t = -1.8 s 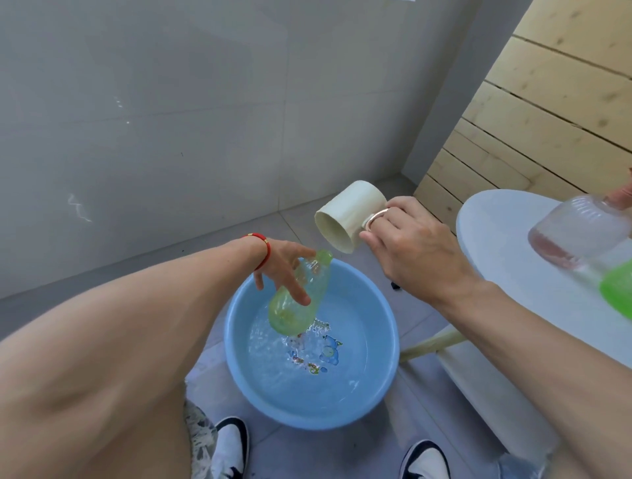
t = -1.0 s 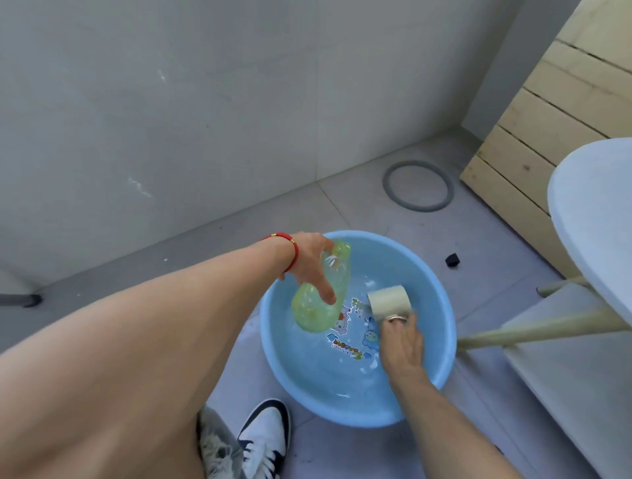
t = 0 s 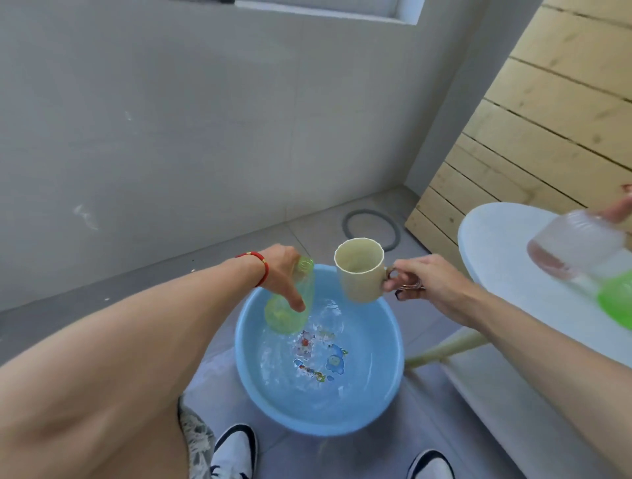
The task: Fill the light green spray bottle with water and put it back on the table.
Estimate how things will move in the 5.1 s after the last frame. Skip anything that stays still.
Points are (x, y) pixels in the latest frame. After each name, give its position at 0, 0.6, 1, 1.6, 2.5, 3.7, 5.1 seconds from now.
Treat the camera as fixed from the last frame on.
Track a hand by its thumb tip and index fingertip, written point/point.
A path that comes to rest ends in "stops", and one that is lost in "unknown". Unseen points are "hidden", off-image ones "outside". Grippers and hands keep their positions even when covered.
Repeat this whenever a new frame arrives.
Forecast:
light green spray bottle: (289, 300) (317, 300) (317, 303) (315, 307) (318, 309) (294, 293) (309, 294)
cream mug with ring handle: (360, 269) (375, 241) (381, 240) (379, 238) (373, 228) (316, 338) (377, 226)
left hand: (306, 310)/(293, 279) (340, 307)/(322, 279) (340, 310)/(321, 283) (339, 313)/(320, 285) (342, 313)/(321, 286) (311, 295)/(296, 279) (336, 292)/(315, 275)
right hand: (395, 263)/(402, 281) (408, 236)/(435, 256) (405, 235)/(434, 255) (400, 237)/(427, 255) (393, 229)/(407, 247) (326, 368)/(324, 365) (408, 224)/(422, 247)

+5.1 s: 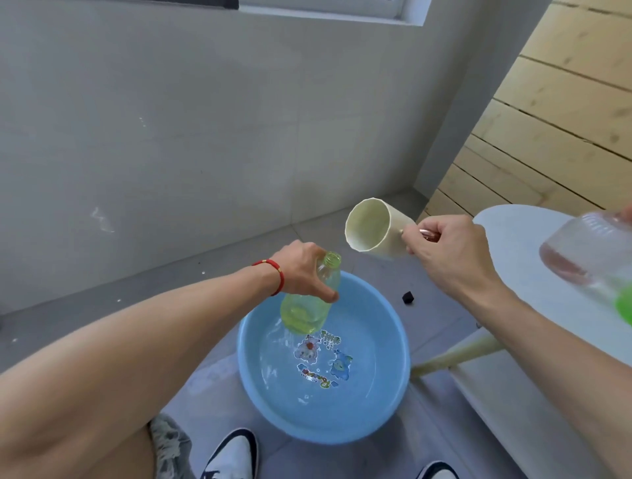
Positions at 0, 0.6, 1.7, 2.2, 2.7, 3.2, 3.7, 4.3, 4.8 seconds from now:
light green spray bottle: (310, 297) (316, 302) (316, 304) (316, 305) (302, 308) (298, 306) (280, 300) (303, 303) (306, 306)
cream mug with ring handle: (378, 228) (376, 233) (375, 225) (366, 221) (353, 339) (334, 348) (325, 334) (367, 236) (363, 236)
left hand: (337, 296)/(317, 278) (346, 301)/(323, 283) (342, 304)/(322, 284) (344, 305)/(328, 286) (332, 303)/(308, 287) (324, 300)/(303, 288) (309, 296)/(288, 282) (331, 296)/(309, 282) (337, 301)/(314, 287)
right hand: (410, 226)/(425, 250) (400, 230)/(425, 257) (396, 232)/(411, 250) (392, 232)/(401, 245) (363, 338)/(367, 341) (337, 381)/(337, 378) (348, 337)/(346, 351) (395, 243)/(396, 266) (387, 243)/(408, 269)

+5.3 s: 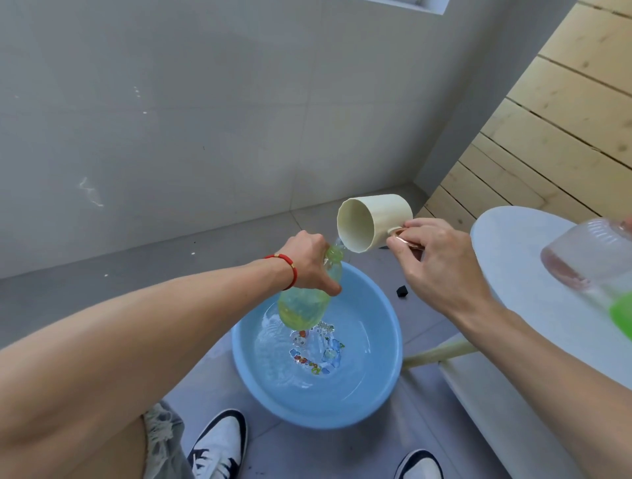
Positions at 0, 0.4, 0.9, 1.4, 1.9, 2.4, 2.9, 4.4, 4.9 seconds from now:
light green spray bottle: (309, 291) (308, 292) (308, 294) (297, 294) (295, 298) (295, 296) (308, 299) (312, 305) (313, 305)
cream mug with ring handle: (373, 222) (375, 217) (368, 217) (369, 295) (353, 334) (318, 326) (381, 251) (380, 240) (382, 237)
left hand: (341, 288)/(319, 272) (340, 289)/(317, 271) (341, 292)/(320, 272) (329, 292)/(307, 271) (323, 293)/(300, 276) (325, 295)/(302, 276) (337, 296)/(315, 278) (343, 307)/(322, 281) (343, 308)/(323, 280)
right hand: (395, 238)/(402, 255) (395, 240)/(402, 257) (393, 242)/(403, 254) (379, 293)/(395, 302) (355, 359)/(347, 359) (337, 329)/(333, 342) (417, 248)/(427, 271) (409, 242)/(420, 261) (407, 240)/(423, 261)

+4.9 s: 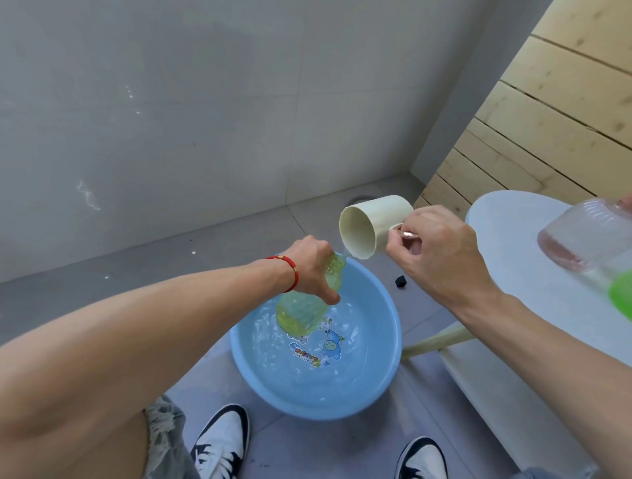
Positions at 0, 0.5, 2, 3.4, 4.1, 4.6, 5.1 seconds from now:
light green spray bottle: (308, 297) (309, 299) (346, 272) (406, 285) (358, 270) (351, 269) (341, 276)
cream mug with ring handle: (374, 225) (372, 225) (494, 223) (548, 239) stops
grey and pale green spray head: hidden hidden outside outside (491, 229) (404, 211) (392, 214)
left hand: (339, 299)/(318, 272) (342, 298)/(321, 272) (381, 262)/(349, 248) (442, 282)/(434, 247) (394, 270)/(389, 231) (384, 268)/(380, 233) (373, 274)/(364, 243)
right hand: (399, 228)/(415, 248) (397, 229)/(408, 246) (565, 225)/(525, 249) outside (457, 243)/(452, 204) (396, 241)/(391, 218) (390, 243)/(381, 223)

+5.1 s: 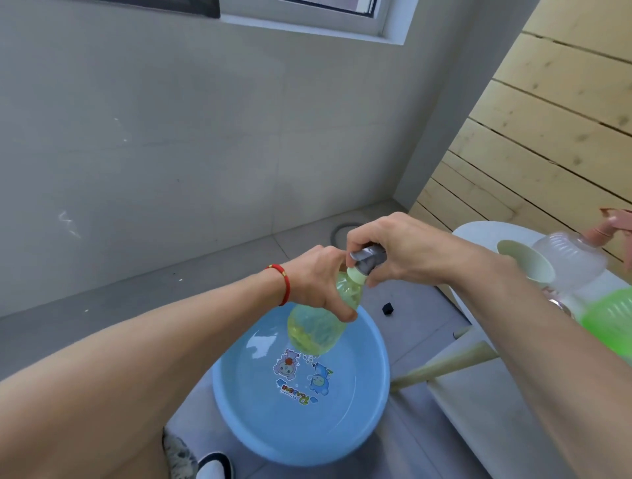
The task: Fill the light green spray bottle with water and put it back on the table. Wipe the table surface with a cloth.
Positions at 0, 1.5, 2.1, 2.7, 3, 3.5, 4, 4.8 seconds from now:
light green spray bottle: (323, 316) (347, 323) (517, 366) outside outside outside outside outside
grey and pale green spray head: (367, 260) (404, 282) outside hidden outside outside outside outside
left hand: (355, 313)/(345, 282) (380, 324)/(370, 293) outside/(587, 330) outside outside outside outside (578, 334)/(588, 316)
right hand: (369, 284)/(359, 265) (376, 287)/(384, 291) (602, 424)/(591, 376) outside outside outside outside outside

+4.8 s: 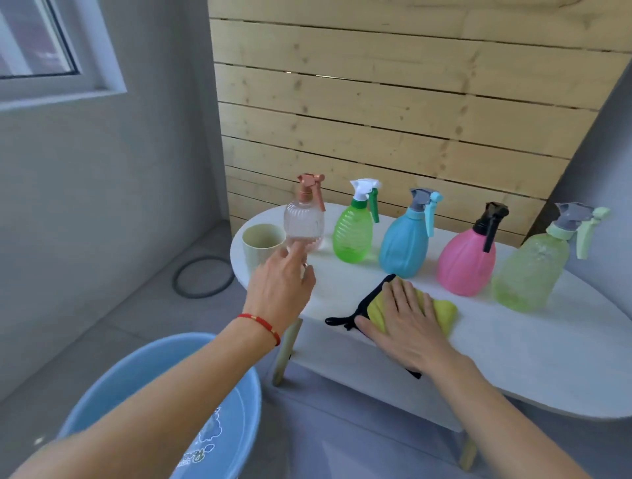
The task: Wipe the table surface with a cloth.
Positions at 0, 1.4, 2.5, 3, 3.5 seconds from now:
cream mug with ring handle: (264, 246) (194, 236) (274, 247) stops
yellow-green cloth with black trim: (405, 314) (247, 258) (428, 318) (393, 300) (570, 315)
left hand: (302, 268)/(302, 253) (171, 254)/(177, 265) (283, 271)/(284, 282) (401, 285)/(404, 278) (584, 325)/(606, 351)
right hand: (358, 315)/(389, 279) (220, 279)/(218, 265) (392, 325)/(402, 292) (407, 288)/(381, 274) (589, 314)/(570, 292)

